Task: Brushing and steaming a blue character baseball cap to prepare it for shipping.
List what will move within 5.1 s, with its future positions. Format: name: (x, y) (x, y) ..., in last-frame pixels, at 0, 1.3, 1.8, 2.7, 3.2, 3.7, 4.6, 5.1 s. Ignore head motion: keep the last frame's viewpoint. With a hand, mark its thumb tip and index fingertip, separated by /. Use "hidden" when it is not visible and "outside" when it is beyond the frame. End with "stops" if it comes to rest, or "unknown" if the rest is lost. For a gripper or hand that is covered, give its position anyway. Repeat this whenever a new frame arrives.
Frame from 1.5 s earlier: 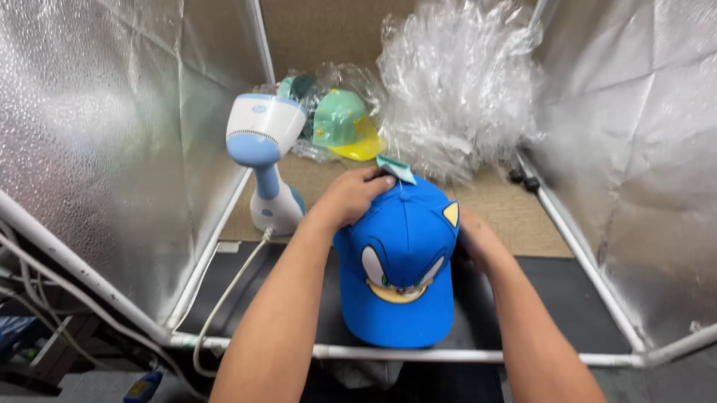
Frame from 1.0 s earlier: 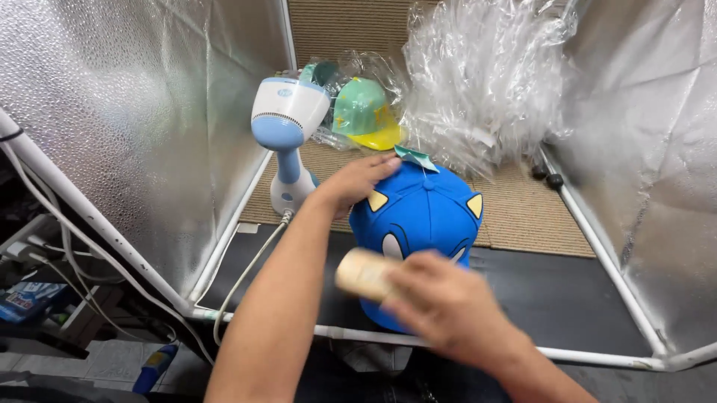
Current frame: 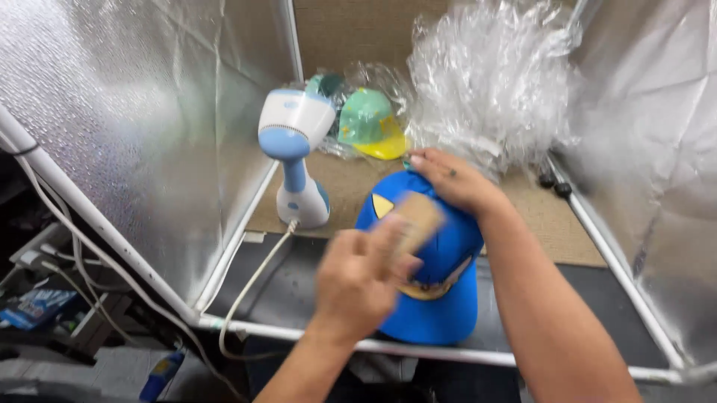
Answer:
blue Sonic baseball cap: (431, 255) (419, 251) (420, 252) (421, 248) (420, 233) (427, 254) (447, 262) (456, 267)
wooden bristle brush: (406, 232) (430, 338) (412, 318) (425, 312) (462, 287) (385, 221) (363, 245) (416, 209)
left hand: (413, 259)/(402, 220) (411, 343)/(430, 310) (387, 328)/(404, 295) (400, 319)/(424, 308) (453, 306)/(454, 261) (392, 243)/(362, 206) (357, 245)/(363, 246) (417, 229)/(392, 192)
right hand: (414, 157)/(407, 157) (402, 162)/(400, 169) (402, 164)/(400, 174) (405, 164)/(403, 176) (408, 161)/(405, 166) (404, 160)/(401, 168) (469, 198)/(465, 182) (460, 160)/(478, 158)

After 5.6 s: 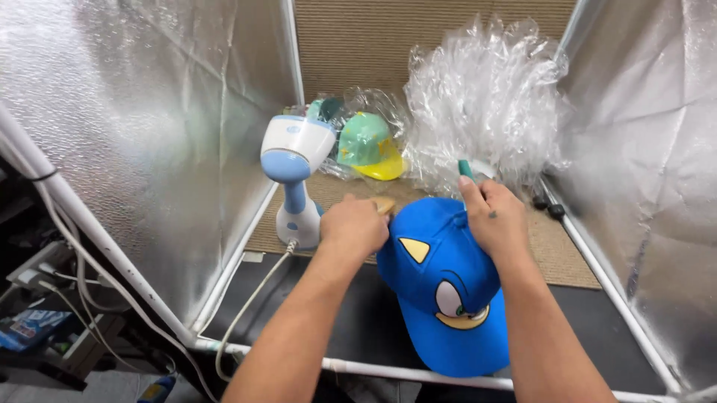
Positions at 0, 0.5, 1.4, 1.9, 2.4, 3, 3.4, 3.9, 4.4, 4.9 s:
wooden bristle brush: (381, 207) (383, 219) (376, 251) (380, 268) (430, 221) (438, 200) (379, 222) (371, 252) (382, 262) (378, 252)
left hand: (389, 217)/(371, 213) (390, 219)/(379, 228) (377, 256)/(357, 231) (381, 274)/(363, 251) (432, 246)/(423, 215) (438, 214)/(433, 198) (379, 221)/(368, 227) (370, 257)/(364, 264) (381, 277)/(365, 253) (381, 266)/(366, 247)

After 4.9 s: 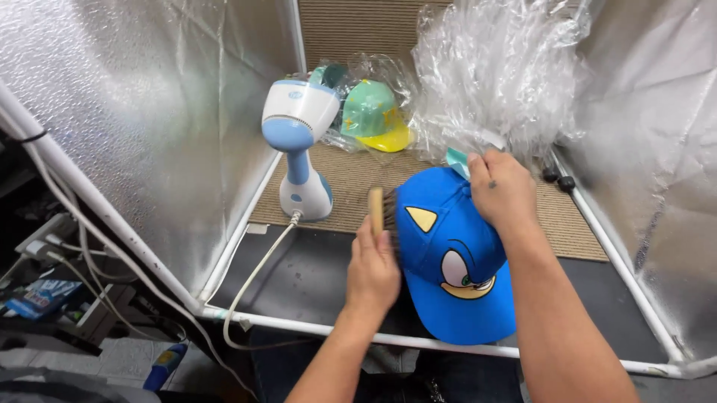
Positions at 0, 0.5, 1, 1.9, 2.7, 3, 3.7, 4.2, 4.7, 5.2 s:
wooden bristle brush: (382, 222) (402, 200) (417, 165) (374, 218) (415, 208) (388, 205) (388, 242) (398, 239) (397, 186) (377, 197)
left hand: (384, 235)/(370, 217) (400, 224)/(388, 195) (409, 184)/(405, 167) (374, 235)/(356, 214) (420, 237)/(406, 205) (397, 231)/(384, 199) (396, 264)/(372, 237) (400, 270)/(379, 233) (403, 203)/(389, 181) (383, 212)/(367, 193)
right hand: (471, 157)/(480, 178) (476, 155)/(478, 175) (482, 154)/(490, 168) (448, 243)/(453, 241) (464, 256)/(465, 251) (463, 258)/(462, 252) (464, 255)/(464, 250) (465, 256)/(464, 250) (461, 251)/(462, 246) (460, 252)/(461, 246)

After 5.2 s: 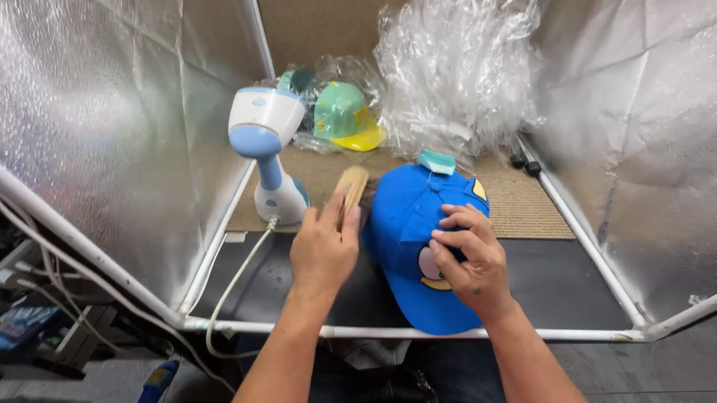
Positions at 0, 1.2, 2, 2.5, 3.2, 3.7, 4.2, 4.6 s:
wooden bristle brush: (350, 196) (349, 236) (355, 238) (355, 198) (361, 208) (400, 201) (375, 237) (366, 249)
left hand: (356, 210)/(341, 193) (355, 250)/(338, 238) (355, 248)/(346, 240) (353, 204)/(343, 199) (371, 229)/(345, 205) (408, 226)/(390, 194) (380, 268)/(351, 235) (358, 266)/(346, 243)
right hand: (432, 242)/(431, 237) (429, 244)/(430, 236) (433, 242)/(435, 237) (433, 242)/(434, 235) (458, 223)/(456, 220) (468, 198)/(464, 190) (467, 198)/(463, 189) (502, 180)/(487, 177)

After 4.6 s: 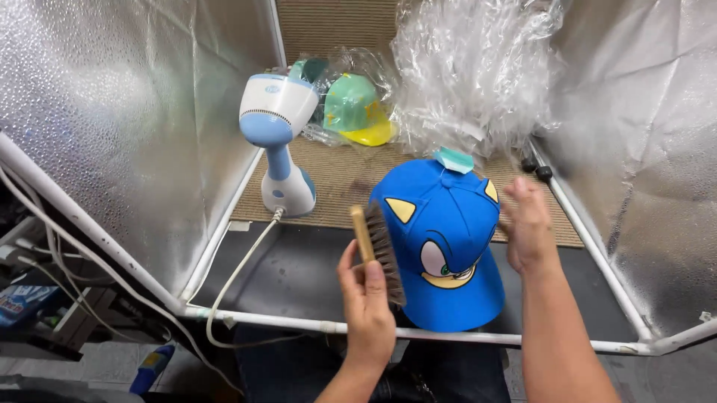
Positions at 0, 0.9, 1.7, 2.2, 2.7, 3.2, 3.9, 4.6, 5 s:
blue Sonic baseball cap: (439, 242) (439, 242) (396, 238) (383, 231) (391, 232) (393, 233) (394, 228) (397, 245) (399, 247)
wooden bristle brush: (374, 252) (455, 207) (431, 178) (432, 175) (465, 199) (478, 212) (462, 196) (469, 243) (468, 259)
left hand: (366, 269)/(354, 245) (442, 229)/(438, 196) (431, 243)/(412, 221) (451, 253)/(458, 232) (457, 262)/(448, 248) (458, 262)/(449, 246) (462, 259)/(445, 247) (412, 152)/(392, 154) (409, 153)/(395, 172)
right hand: (515, 188)/(499, 184) (445, 242)/(450, 201) (432, 175)/(428, 166) (436, 171)/(432, 164) (454, 189)/(459, 200) (467, 194)/(466, 202) (462, 191)/(457, 196) (475, 262)/(492, 230) (472, 269)/(484, 247)

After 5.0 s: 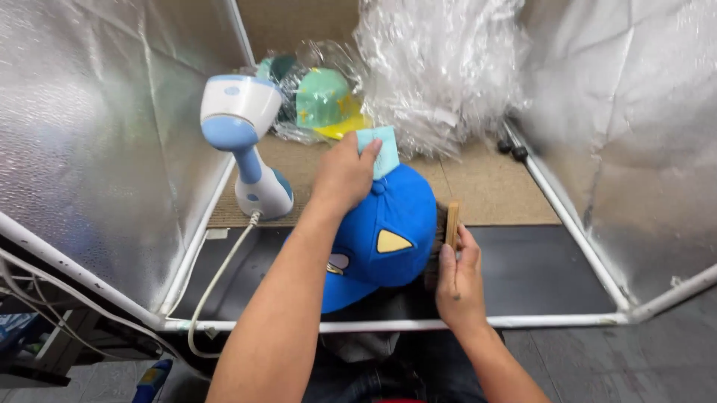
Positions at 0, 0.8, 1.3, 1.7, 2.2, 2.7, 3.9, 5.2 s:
blue Sonic baseball cap: (375, 235) (367, 239) (370, 236) (375, 234) (372, 234) (375, 234) (376, 232) (370, 209)
wooden bristle brush: (445, 241) (420, 226) (450, 190) (444, 246) (443, 201) (442, 193) (424, 167) (442, 185)
left hand: (375, 139)/(365, 159) (375, 143)/(359, 152) (375, 140)/(359, 149) (370, 140)/(357, 144) (362, 140)/(347, 145) (356, 140)/(339, 145) (345, 152)/(336, 148) (368, 153)/(351, 143)
right hand: (448, 251)/(461, 228) (429, 258)/(442, 222) (455, 202)/(462, 176) (440, 231)/(442, 223) (454, 210)/(458, 181) (447, 191)/(453, 179) (414, 162)/(415, 167) (455, 183)/(456, 170)

